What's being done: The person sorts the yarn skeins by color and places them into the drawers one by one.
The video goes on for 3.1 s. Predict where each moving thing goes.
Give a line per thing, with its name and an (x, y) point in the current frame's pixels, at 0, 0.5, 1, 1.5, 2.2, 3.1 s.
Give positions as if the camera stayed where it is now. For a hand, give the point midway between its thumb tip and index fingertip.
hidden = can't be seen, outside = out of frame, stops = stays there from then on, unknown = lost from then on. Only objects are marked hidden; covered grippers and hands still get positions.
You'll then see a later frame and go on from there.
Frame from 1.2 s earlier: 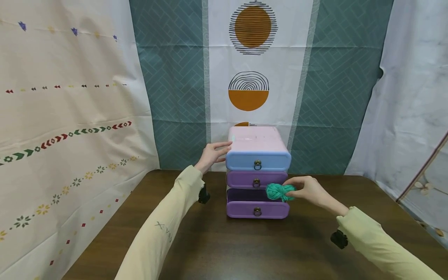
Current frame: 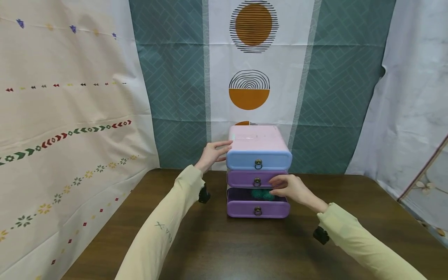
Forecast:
purple drawer with ring pull: (258, 208) (258, 208) (258, 208) (258, 208) (257, 209) (256, 199)
right hand: (268, 189) (266, 193) (262, 206) (258, 215) (258, 216) (258, 205)

